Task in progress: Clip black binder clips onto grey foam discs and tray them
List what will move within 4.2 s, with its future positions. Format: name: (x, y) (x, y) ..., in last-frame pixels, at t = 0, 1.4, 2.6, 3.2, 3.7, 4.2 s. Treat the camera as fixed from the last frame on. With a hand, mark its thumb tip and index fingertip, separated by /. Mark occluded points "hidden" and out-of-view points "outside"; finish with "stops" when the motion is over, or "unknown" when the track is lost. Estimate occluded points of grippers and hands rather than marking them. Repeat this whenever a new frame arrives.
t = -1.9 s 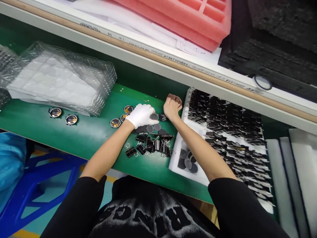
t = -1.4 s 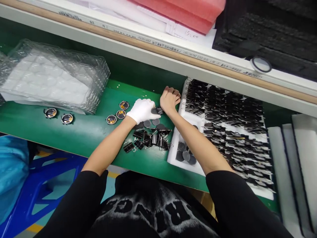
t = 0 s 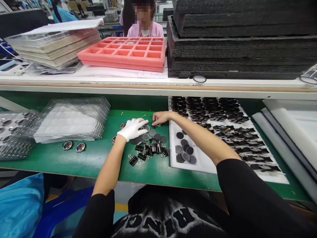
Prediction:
black binder clip: (156, 125) (149, 121) hidden hidden hidden hidden
round watch case: (123, 126) (123, 126) (123, 126) (133, 125) (142, 125) (142, 126)
left hand: (145, 128)/(146, 121) (148, 124)/(146, 119) (195, 147)/(187, 140) (137, 125)/(133, 121) (145, 127)/(143, 122) (146, 129)/(142, 116)
right hand: (152, 127)/(154, 123) (149, 107)/(148, 111) (218, 154)/(213, 146) (168, 142)/(162, 139) (181, 152)/(180, 149) (146, 125)/(147, 123)

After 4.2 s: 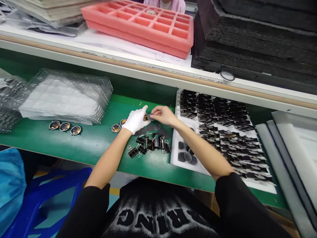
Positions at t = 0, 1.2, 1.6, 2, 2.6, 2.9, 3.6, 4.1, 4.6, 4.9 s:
grey foam disc: (150, 117) (147, 118) (147, 118) (147, 118) (143, 115) (140, 115) (142, 117) (145, 117) (144, 116) (149, 119)
black binder clip: hidden hidden hidden (156, 122) (156, 115) (154, 114) (150, 117) (150, 117) (146, 113) (150, 115)
left hand: (149, 120)/(147, 107) (149, 121)/(146, 118) (149, 121)/(146, 118) (149, 121)/(146, 118) (146, 119)/(141, 108) (143, 119)/(138, 113) (145, 121)/(138, 116) (149, 120)/(142, 116) (148, 119)/(140, 109) (147, 118)/(149, 107)
right hand: (151, 116)/(153, 114) (157, 113)/(158, 111) (161, 126)/(160, 119) (162, 116)/(163, 116) (150, 113)/(151, 112) (148, 110)/(148, 105) (147, 97)/(147, 99) (152, 96)/(151, 100) (150, 112)/(159, 118) (159, 115)/(161, 119)

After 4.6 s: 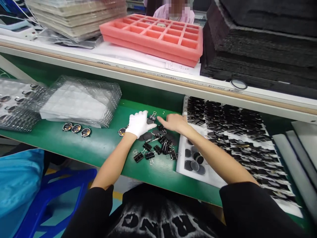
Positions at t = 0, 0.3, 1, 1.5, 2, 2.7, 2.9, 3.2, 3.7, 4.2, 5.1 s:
round watch case: (150, 122) (155, 125) (152, 120) (156, 121) (157, 120) hidden hidden hidden hidden hidden hidden
grey foam disc: (150, 121) (155, 124) (152, 119) (156, 120) (157, 119) hidden hidden hidden hidden hidden hidden
black binder clip: (153, 118) (156, 120) (148, 119) (151, 120) (153, 119) (216, 167) (218, 166) (216, 167) hidden hidden hidden
black binder clip: hidden (164, 122) (162, 120) (161, 120) (161, 119) (230, 173) (229, 171) (228, 171) hidden hidden hidden
round watch case: (130, 125) (130, 125) (130, 125) (130, 125) (130, 125) (130, 125) (130, 125) (130, 125) (133, 125) (136, 123) (147, 124)
grey foam disc: hidden hidden hidden hidden hidden hidden hidden hidden hidden (188, 147) (152, 122)
left hand: (155, 124)/(146, 114) (153, 123)/(155, 112) (148, 123)/(147, 116) (151, 123)/(152, 116) (153, 123)/(153, 115) (219, 172)/(209, 162) (218, 172)/(209, 163) (215, 174)/(208, 162) (136, 124)/(138, 119) (140, 128)/(137, 121) (152, 126)/(153, 118)
right hand: (157, 117)/(165, 123) (165, 120)/(168, 124) (160, 105)/(163, 107) (163, 104)/(162, 104) (163, 103)/(162, 103) (234, 176)/(230, 169) (232, 175)/(229, 170) (231, 175)/(231, 169) (200, 171)/(191, 164) (191, 147)/(183, 141) (162, 126)/(151, 126)

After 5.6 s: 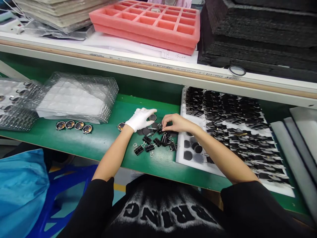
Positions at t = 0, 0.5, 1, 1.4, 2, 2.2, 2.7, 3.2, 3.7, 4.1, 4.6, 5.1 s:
round watch case: (152, 118) (149, 116) (151, 119) (154, 118) (151, 116) (150, 115) (147, 113) (148, 114) (152, 116) (154, 116) stops
grey foam disc: (153, 117) (150, 116) (151, 117) (154, 116) (150, 117) (150, 117) (147, 113) (147, 113) (151, 115) (153, 115) (154, 114) (155, 113)
black binder clip: (160, 130) (157, 114) (158, 117) (159, 115) (147, 113) (146, 113) (143, 113) (143, 114) (147, 117) (149, 117) stops
black binder clip: hidden hidden hidden hidden hidden (160, 125) (158, 113) (157, 112) (158, 115) (159, 115) (158, 114) (160, 111)
left hand: (152, 121)/(155, 111) (150, 118)/(151, 108) (151, 119)/(151, 108) (155, 120)/(155, 108) (151, 111)/(145, 103) (149, 114)/(151, 108) (147, 116)/(143, 110) (146, 118)/(142, 111) (150, 120)/(145, 114) (153, 120)/(147, 115) (154, 119)/(148, 115) (146, 104)/(147, 121)
right hand: (161, 131)/(164, 130) (158, 111)/(163, 115) (156, 97)/(158, 96) (161, 98)/(162, 97) (161, 119)/(157, 117) (157, 129)/(155, 127) (159, 112)/(160, 112) (151, 95)/(151, 97) (156, 96)/(157, 95) (159, 96)/(158, 96) (159, 96)/(158, 97) (160, 113)/(160, 110)

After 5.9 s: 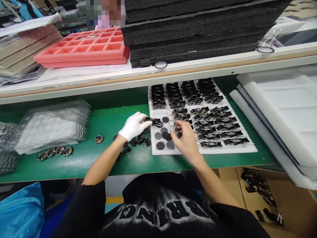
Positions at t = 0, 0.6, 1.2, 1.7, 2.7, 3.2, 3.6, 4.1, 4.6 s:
round watch case: (154, 122) (160, 113) (162, 115) stops
grey foam disc: (154, 121) (160, 112) (162, 115) stops
black binder clip: (149, 120) (156, 112) (158, 115) stops
black binder clip: (158, 123) (164, 112) (166, 115) stops
round watch case: (99, 139) (99, 139) (99, 139) (117, 126) (119, 125) (120, 124) (121, 123) (121, 123) (124, 122)
black binder clip: hidden hidden hidden hidden (127, 149) (128, 119) (129, 120) (131, 121) (133, 121)
left hand: (151, 121)/(148, 122) (158, 114)/(154, 111) (105, 125)/(105, 122) (121, 129)/(118, 124) (124, 128)/(121, 117) (123, 126)/(120, 121) (121, 124)/(122, 121) (125, 125)/(119, 119) (123, 126)/(122, 121)
right hand: (169, 130)/(167, 122) (152, 132)/(155, 127) (160, 130)/(159, 129) (126, 122)/(125, 121) (132, 148)/(131, 148) (127, 115)/(130, 119) (124, 112)/(130, 114) (122, 104)/(127, 105) (130, 102)/(132, 103)

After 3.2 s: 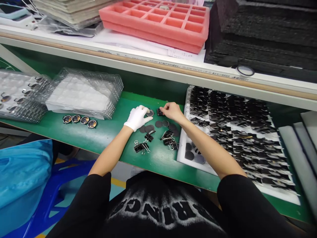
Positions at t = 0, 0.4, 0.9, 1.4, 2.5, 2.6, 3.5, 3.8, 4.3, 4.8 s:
black binder clip: (160, 112) (159, 113) (159, 115) (160, 115) (160, 115) (160, 115) (152, 111) (150, 109) (146, 109) (146, 112)
black binder clip: hidden hidden hidden hidden hidden hidden hidden (162, 123) (158, 114) (160, 115)
left hand: (151, 117)/(149, 111) (150, 115)/(151, 112) (153, 117)/(148, 108) (150, 117)/(149, 111) (156, 118)/(153, 112) (157, 118)/(154, 112) (152, 118)/(148, 106) (149, 118)/(151, 110) (146, 113)/(148, 104) (146, 116)/(147, 110)
right hand: (160, 108)/(163, 113) (158, 104)/(162, 108) (159, 94)/(160, 96) (166, 95)/(165, 96) (166, 95)/(166, 97) (166, 95)/(166, 97) (162, 135)/(159, 128) (161, 121)/(159, 123) (155, 105)/(156, 104) (162, 97)/(163, 97)

